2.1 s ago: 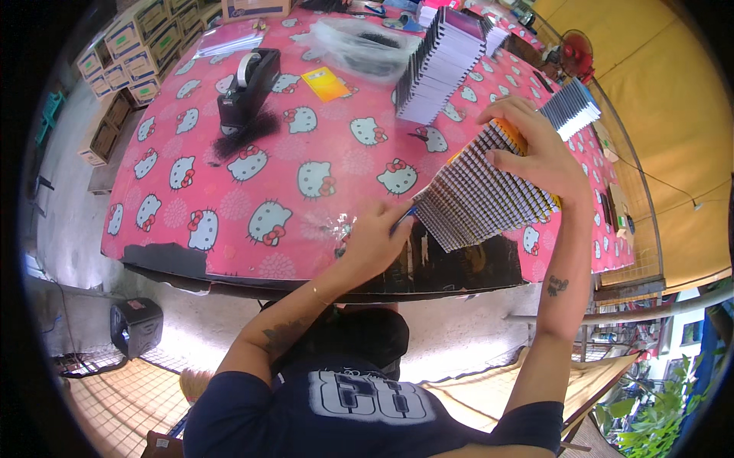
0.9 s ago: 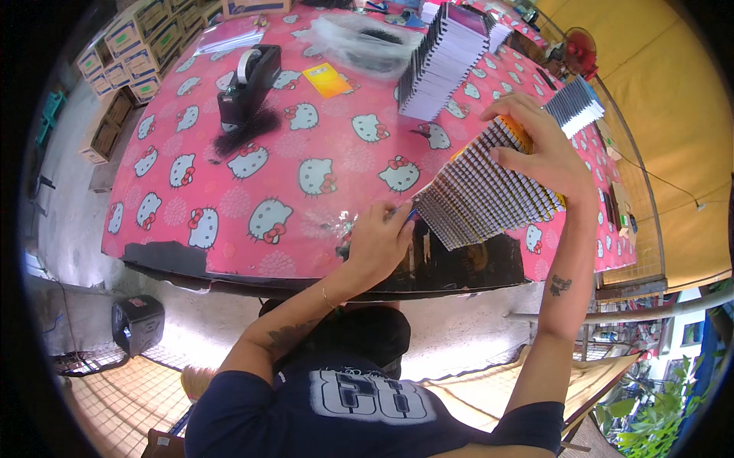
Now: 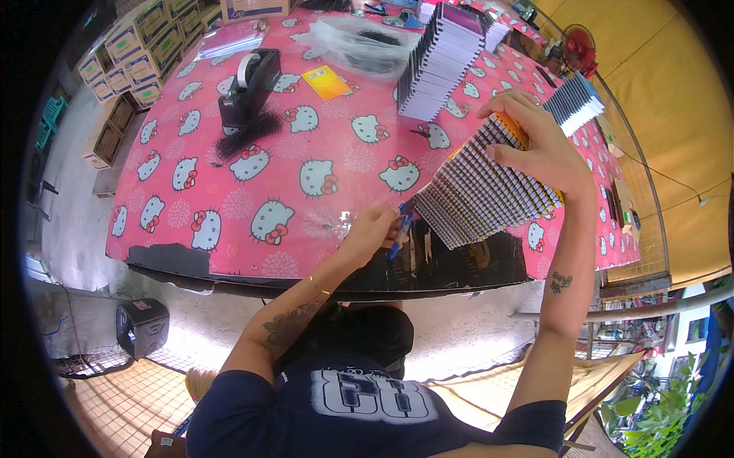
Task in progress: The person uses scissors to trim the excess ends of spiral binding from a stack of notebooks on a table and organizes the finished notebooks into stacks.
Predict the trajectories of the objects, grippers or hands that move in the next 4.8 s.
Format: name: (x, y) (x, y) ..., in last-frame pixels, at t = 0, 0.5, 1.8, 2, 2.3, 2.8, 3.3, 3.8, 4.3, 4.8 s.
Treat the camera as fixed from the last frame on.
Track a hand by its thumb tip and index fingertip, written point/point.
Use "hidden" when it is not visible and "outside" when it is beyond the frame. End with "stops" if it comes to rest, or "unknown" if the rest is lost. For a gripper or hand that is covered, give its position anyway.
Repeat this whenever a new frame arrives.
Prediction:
blue-handled cutters: (401, 226) (399, 226) (396, 226) (393, 223) (393, 221) (393, 220) (361, 189) (320, 174) stops
stack of yellow spiral notebooks: (484, 185) (484, 185) (484, 185) (484, 185) (484, 185) (484, 185) (484, 185) (490, 174) (486, 162) (503, 170)
left hand: (395, 210)/(402, 225) (391, 207)/(398, 220) (390, 207)/(394, 218) (392, 209)/(390, 219) (393, 210)/(386, 218) (392, 209)/(388, 219) (358, 195)/(355, 184) (444, 219)/(432, 201) (426, 145)/(434, 158) (437, 169)/(445, 183)
right hand: (496, 151)/(491, 115) (500, 153)/(488, 117) (493, 147)/(488, 114) (492, 148)/(489, 115) (491, 148)/(487, 113) (493, 147)/(488, 115) (657, 120)/(638, 91) (494, 205)/(477, 203) (468, 228)/(472, 217) (468, 249)/(474, 219)

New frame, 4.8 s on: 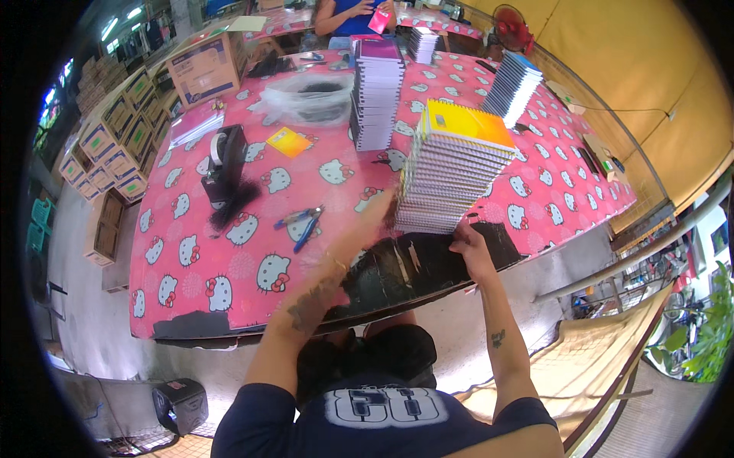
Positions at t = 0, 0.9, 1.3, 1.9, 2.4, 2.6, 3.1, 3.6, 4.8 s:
blue-handled cutters: (304, 223) (304, 223) (304, 223) (318, 200) (421, 177) (423, 173) (422, 174) (418, 179) (415, 185)
left hand: (399, 187)/(411, 197) (385, 206)/(387, 206) (380, 209)/(378, 199) (313, 196)/(320, 190) (417, 147)/(429, 160) (416, 141)/(431, 157) (418, 145)/(429, 161) (415, 156)/(426, 169) (409, 162)/(419, 174)
right hand: (454, 249)/(450, 220) (441, 249)/(449, 230) (442, 249)/(448, 230) (419, 88)/(413, 82) (407, 122)/(407, 111) (407, 116)/(410, 109) (404, 117)/(399, 108) (401, 108)/(393, 108) (401, 133)/(409, 127)

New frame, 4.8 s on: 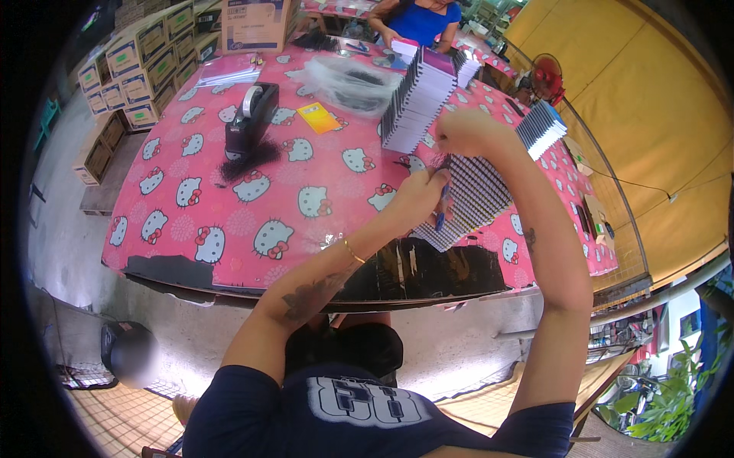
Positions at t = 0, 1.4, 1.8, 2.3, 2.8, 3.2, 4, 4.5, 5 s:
blue-handled cutters: (443, 195) (436, 202) (438, 205) (435, 203) (432, 206) (430, 209) (426, 217) (423, 222) (420, 223)
left hand: (444, 172)/(447, 187) (441, 186)/(442, 197) (441, 194)/(441, 203) (441, 189)/(440, 203) (436, 193)/(436, 208) (434, 197)/(434, 207) (431, 205)/(429, 215) (429, 211)/(428, 221) (424, 213)/(424, 222)
right hand: (441, 144)/(450, 142) (435, 159)/(441, 148) (439, 153)/(441, 150) (437, 164)/(437, 154) (433, 162)/(433, 160) (428, 162)/(429, 160) (427, 170)/(428, 164) (424, 174)/(423, 169) (420, 173)/(417, 171)

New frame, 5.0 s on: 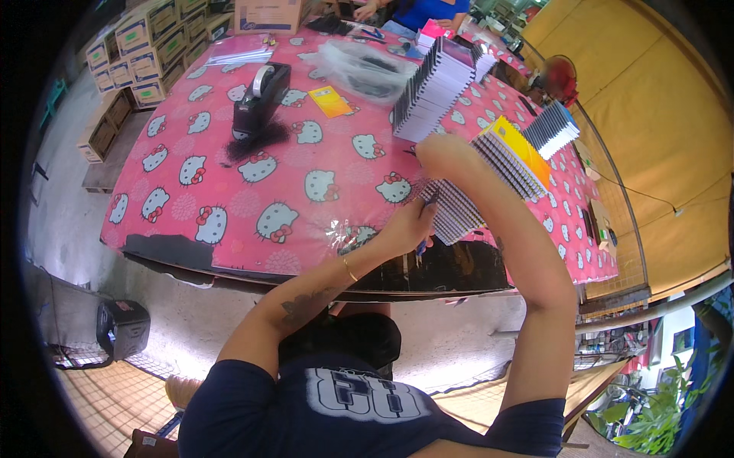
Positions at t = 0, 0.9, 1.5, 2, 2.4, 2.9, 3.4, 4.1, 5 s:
blue-handled cutters: (428, 214) (423, 214) (419, 214) (417, 216) (417, 215) (416, 217) (414, 218) (411, 226) (411, 231)
left hand: (433, 204)/(432, 213) (430, 205)/(427, 216) (424, 201)/(425, 210) (422, 206)/(422, 215) (424, 203)/(424, 213) (422, 205)/(421, 216) (419, 208)/(417, 221) (414, 214)/(415, 228) (413, 217)/(415, 232)
right hand: (431, 163)/(429, 161) (426, 167)/(424, 165) (425, 177)/(420, 168) (421, 176)/(419, 169) (424, 182)/(421, 171) (421, 184)/(419, 174) (418, 184)/(414, 175) (414, 184)/(410, 179) (408, 190)/(403, 184)

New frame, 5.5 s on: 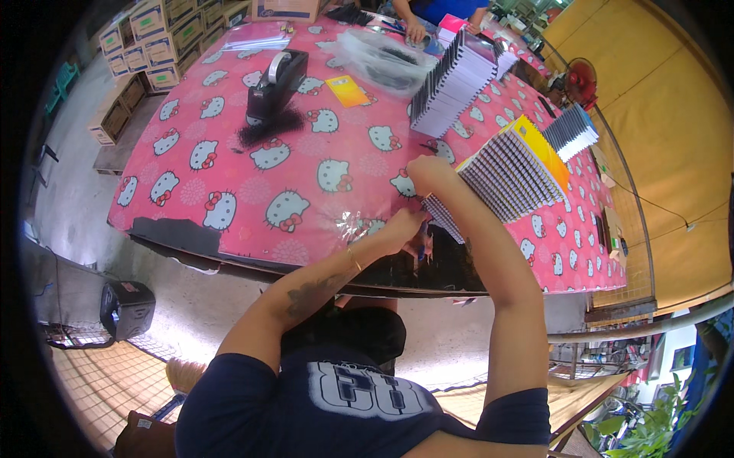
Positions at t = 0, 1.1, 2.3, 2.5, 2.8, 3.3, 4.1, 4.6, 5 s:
blue-handled cutters: (422, 227) (363, 228) (379, 169) (459, 180) (479, 171) (471, 177) (468, 163) (458, 184) (458, 186)
left hand: (424, 212)/(426, 225) (374, 196)/(376, 214) (372, 160)/(381, 160) (452, 164)/(464, 166) (471, 149)/(482, 157) (468, 159)/(477, 156) (469, 164)/(464, 154) (456, 160)/(463, 169) (452, 166)/(461, 175)
right hand: (423, 184)/(417, 178) (390, 172)/(390, 166) (509, 127)/(515, 98) (540, 132)/(544, 97) (508, 157)/(505, 117) (506, 163)/(505, 121) stops

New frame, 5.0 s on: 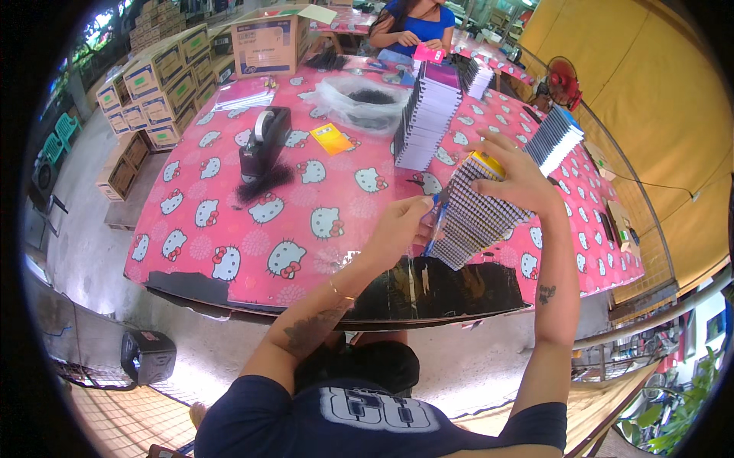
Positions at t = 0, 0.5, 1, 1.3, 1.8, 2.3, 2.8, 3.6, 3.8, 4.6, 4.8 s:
blue-handled cutters: (437, 216) (439, 202) (430, 205) (436, 223) (431, 228) (428, 230) (430, 237) (427, 223) (425, 236) (422, 236) (423, 228)
left hand: (428, 198)/(440, 205) (430, 205)/(432, 202) (426, 208)/(432, 206) (423, 208)/(437, 215) (424, 213)/(432, 210) (423, 217)/(433, 218) (420, 221)/(432, 223) (421, 224)/(428, 227) (420, 224)/(430, 227) (418, 220)/(425, 228) (421, 226)/(424, 226)

